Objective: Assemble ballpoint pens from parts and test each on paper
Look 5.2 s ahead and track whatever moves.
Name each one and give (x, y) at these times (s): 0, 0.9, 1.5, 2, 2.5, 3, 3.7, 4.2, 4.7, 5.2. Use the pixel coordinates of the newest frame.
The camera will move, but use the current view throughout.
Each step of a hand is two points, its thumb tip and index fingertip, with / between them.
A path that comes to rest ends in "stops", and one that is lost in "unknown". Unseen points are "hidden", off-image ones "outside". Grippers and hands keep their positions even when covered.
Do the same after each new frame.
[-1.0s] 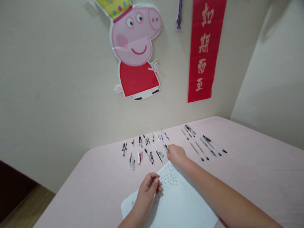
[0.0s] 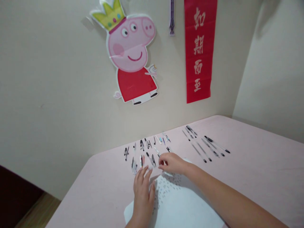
clear pen front barrel: (161, 164) (153, 178) (153, 176) (150, 177) stops
left hand: (151, 182)/(152, 171) (154, 180)/(154, 181) (155, 181)/(154, 181) (152, 178)/(152, 178) stops
right hand: (160, 167)/(160, 166) (168, 154)/(165, 154) (166, 156)/(166, 159) (162, 156)/(158, 156) (152, 168)/(152, 167) (151, 170)/(151, 171) (171, 152)/(166, 148) (172, 152)/(167, 152) (171, 152)/(169, 153) (166, 151)/(163, 152)

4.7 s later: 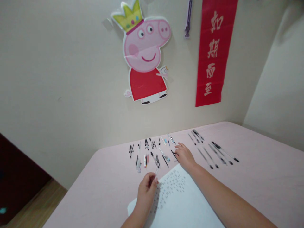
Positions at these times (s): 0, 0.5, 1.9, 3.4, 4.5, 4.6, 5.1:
right hand: (177, 154)/(174, 155) (172, 152)/(169, 153) (174, 160)/(173, 161) (159, 169)/(159, 169) (175, 155)/(176, 156) (175, 155)/(176, 156) (176, 153)/(175, 154)

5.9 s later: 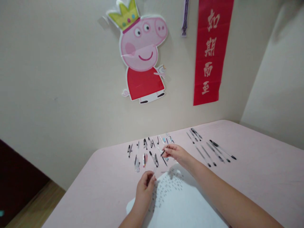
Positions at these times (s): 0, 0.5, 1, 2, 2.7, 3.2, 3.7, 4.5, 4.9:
black ink refill: (164, 151) (163, 155) (157, 166) stops
right hand: (165, 150)/(163, 150) (163, 151)/(161, 154) (157, 163)/(155, 165) (176, 158)/(173, 160) (164, 153)/(163, 153) (162, 155)/(162, 154) (160, 158)/(160, 157) (176, 149)/(173, 150) (176, 154)/(177, 151)

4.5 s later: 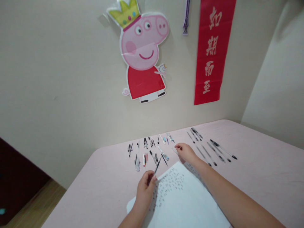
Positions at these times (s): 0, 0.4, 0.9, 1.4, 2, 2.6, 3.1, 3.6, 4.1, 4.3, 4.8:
translucent grey pen rear barrel: (175, 151) (175, 151) (174, 155) (167, 151) (163, 156) (160, 162) stops
right hand: (176, 149)/(174, 149) (176, 153)/(177, 151) (174, 148)/(175, 148) (168, 147)/(168, 146) (166, 151)/(166, 150) (161, 159)/(161, 157) (161, 158)/(161, 157) (160, 161)/(161, 159) (160, 159)/(167, 161) (161, 162)/(161, 159) (162, 163)/(160, 159)

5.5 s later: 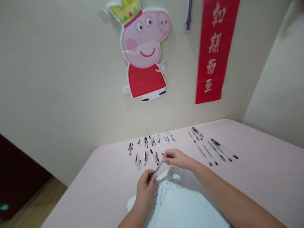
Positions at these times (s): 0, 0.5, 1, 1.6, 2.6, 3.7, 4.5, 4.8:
clear pen front barrel: (155, 172) (155, 172) (155, 172) (157, 170) (159, 168) (163, 167) (164, 160) (166, 159)
translucent grey pen rear barrel: (161, 164) (160, 163) (160, 162) (159, 162) (161, 160) (166, 184) (168, 162) (176, 150)
left hand: (156, 175)/(156, 174) (156, 175)/(156, 174) (157, 174)/(156, 174) (157, 175)/(157, 176) (159, 179)/(157, 170) (169, 192)/(170, 181) (162, 186)/(163, 173) (161, 191)/(170, 191)
right hand: (161, 161)/(164, 161) (162, 161)/(163, 160) (162, 161)/(159, 158) (160, 158)/(157, 159) (159, 155)/(164, 162) (160, 153)/(161, 160) (163, 160)/(157, 157) (166, 157)/(164, 158)

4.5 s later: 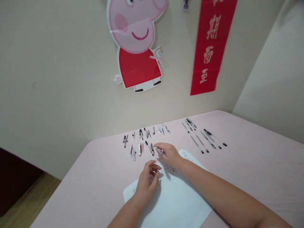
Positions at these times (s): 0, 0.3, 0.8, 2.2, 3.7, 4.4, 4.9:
clear pen front barrel: (159, 151) (161, 149) (168, 168) (171, 172) stops
translucent grey pen rear barrel: (163, 153) (171, 140) (180, 157) (177, 161) stops
left hand: (156, 174)/(158, 163) (156, 179)/(164, 178) (160, 181)/(169, 182) stops
right hand: (158, 150)/(152, 148) (160, 148)/(159, 149) (166, 165)/(167, 168) (171, 177)/(169, 179) stops

